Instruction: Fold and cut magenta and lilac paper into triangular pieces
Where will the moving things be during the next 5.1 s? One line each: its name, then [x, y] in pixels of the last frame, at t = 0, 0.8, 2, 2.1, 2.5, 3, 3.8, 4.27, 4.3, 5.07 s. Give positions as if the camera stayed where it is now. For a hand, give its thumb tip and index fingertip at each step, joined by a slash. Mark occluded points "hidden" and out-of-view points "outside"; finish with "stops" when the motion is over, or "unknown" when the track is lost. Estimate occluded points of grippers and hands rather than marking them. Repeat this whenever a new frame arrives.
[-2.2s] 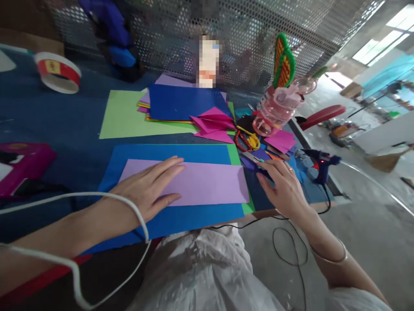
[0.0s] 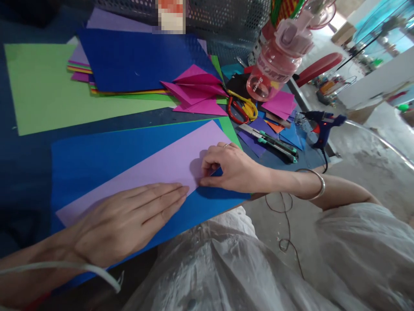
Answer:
folded lilac paper strip: [154, 175] [152, 175] [154, 174] [154, 174] [155, 173] [161, 175] [172, 177] [174, 175] stops
left hand: [159, 211]/[194, 204] [157, 210]/[193, 207] [157, 210]/[192, 203] [158, 209]/[193, 203] [151, 208]/[192, 205] [160, 207]/[196, 202] [207, 185]/[186, 206] [197, 188]/[184, 210] [197, 190]/[182, 212] [164, 220]/[124, 262]
right hand: [201, 181]/[206, 177] [219, 165]/[225, 161] [232, 154]/[236, 147] [233, 153]/[235, 144] [240, 151]/[235, 144] [226, 156]/[224, 156] [205, 171]/[208, 166] stops

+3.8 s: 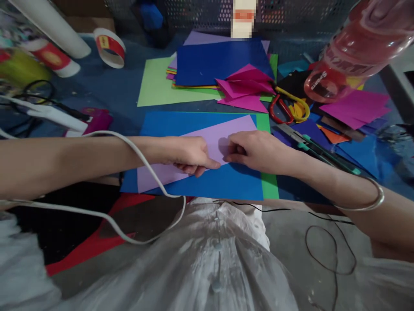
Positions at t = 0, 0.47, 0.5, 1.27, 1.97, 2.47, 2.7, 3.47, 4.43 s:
white charging cable: [183, 199] [183, 199] [183, 199] [183, 199] [183, 199] [183, 199] [183, 199] [183, 199] [139, 216]
left hand: [223, 170]/[199, 176] [215, 170]/[196, 179] [214, 171]/[194, 180] [182, 181]/[152, 192] [196, 173]/[176, 191] [187, 185]/[156, 196] [179, 189]/[149, 199] [157, 188]/[132, 206] [127, 193]/[105, 205]

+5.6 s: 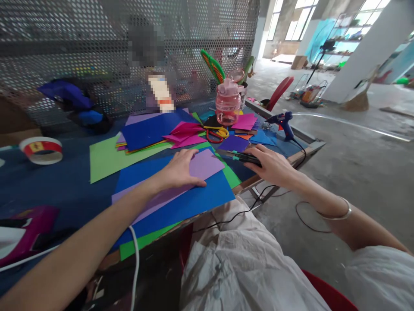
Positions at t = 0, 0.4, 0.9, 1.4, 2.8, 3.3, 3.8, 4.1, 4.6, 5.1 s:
folded lilac paper strip: [171, 183] [173, 182] [172, 182] [171, 182] [176, 187] [175, 180] [161, 173] [151, 110] [168, 106] [160, 130]
black and green utility knife: [242, 157] [245, 160] [244, 158] [241, 155] [242, 163] [239, 148] [233, 150] stops
left hand: [206, 184]/[198, 152] [207, 182]/[197, 155] [210, 176]/[196, 155] [207, 175]/[194, 156] [201, 163]/[201, 164] [200, 161]/[202, 160] [200, 158]/[203, 156] [146, 117]/[108, 96] [144, 130]/[151, 132] [120, 135]/[136, 134]
right hand: [246, 163]/[243, 154] [249, 166]/[245, 156] [248, 164]/[245, 155] [246, 161]/[242, 151] [248, 169]/[241, 159] [244, 153]/[242, 145] [209, 166]/[205, 157] [199, 117]/[186, 115] [161, 150]/[149, 132] [201, 89]/[200, 90]

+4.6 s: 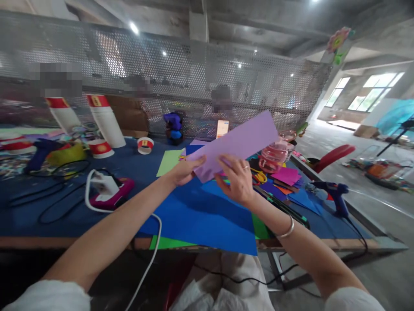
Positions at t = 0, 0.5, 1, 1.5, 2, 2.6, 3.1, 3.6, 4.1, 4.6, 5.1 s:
folded lilac paper strip: [233, 146] [219, 159] [218, 156] [205, 192] [202, 203] [202, 203] [211, 208] [209, 205] [211, 208] [207, 209] [207, 210]
black and green utility knife: [279, 205] [279, 205] [279, 205] [279, 205] [279, 205] [281, 206] [287, 213] [287, 225] [292, 231] [289, 230] [293, 232]
left hand: [212, 157]/[212, 158] [199, 155]/[203, 156] [194, 150]/[190, 150] [215, 168]/[216, 164] [234, 207]/[238, 195] [241, 216]/[246, 181] [236, 198]/[238, 203] [239, 196]/[245, 189] [245, 205]/[259, 205] [250, 219]/[260, 213] [250, 218]/[260, 213]
right hand: [215, 173]/[213, 159] [260, 141]/[257, 139] [252, 146]/[253, 149] [235, 179]/[238, 164] [280, 201]/[278, 194] [285, 218]/[282, 206] [288, 226]/[283, 212] [293, 235]/[281, 220] [297, 243]/[283, 227] [287, 242]/[273, 221] [294, 245]/[279, 233]

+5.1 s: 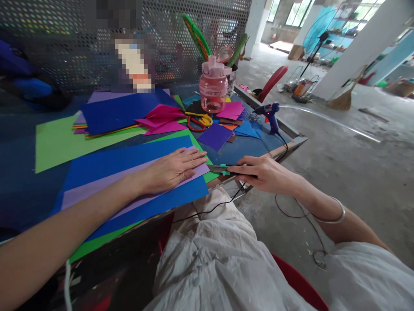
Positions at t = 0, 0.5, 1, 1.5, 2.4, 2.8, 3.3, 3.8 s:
folded lilac paper strip: [141, 186] [140, 186] [138, 186] [135, 186] [131, 189] stops
black and green utility knife: [230, 170] [230, 171] [228, 170] [229, 171] [227, 173] [227, 172] [225, 177] [227, 179]
right hand: [237, 176]/[225, 171] [237, 177]/[224, 170] [235, 176]/[221, 171] [236, 176]/[221, 171] [233, 178]/[219, 172] [233, 178]/[218, 173] [232, 181]/[217, 175] [231, 183]/[217, 178]

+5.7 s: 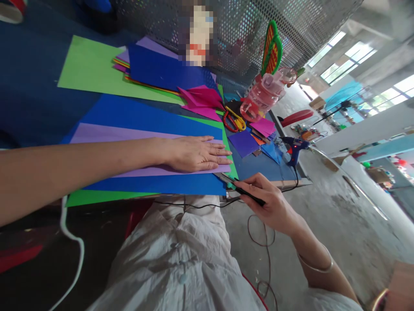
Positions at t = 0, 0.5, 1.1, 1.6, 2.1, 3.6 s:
folded lilac paper strip: [152, 155] [151, 153] [151, 153] [152, 159] [156, 164] [155, 166]
black and green utility knife: [239, 189] [239, 190] [238, 189] [241, 182] [245, 177] [243, 168]
left hand: [218, 166]/[231, 165] [217, 166]/[231, 166] [219, 164]/[231, 161] [211, 154]/[220, 145] [207, 153]/[215, 143] [218, 157]/[228, 151]
right hand: [243, 194]/[231, 183] [242, 195]/[231, 184] [242, 195]/[231, 183] [244, 187]/[232, 177] [249, 183]/[237, 173] [246, 174]/[236, 165]

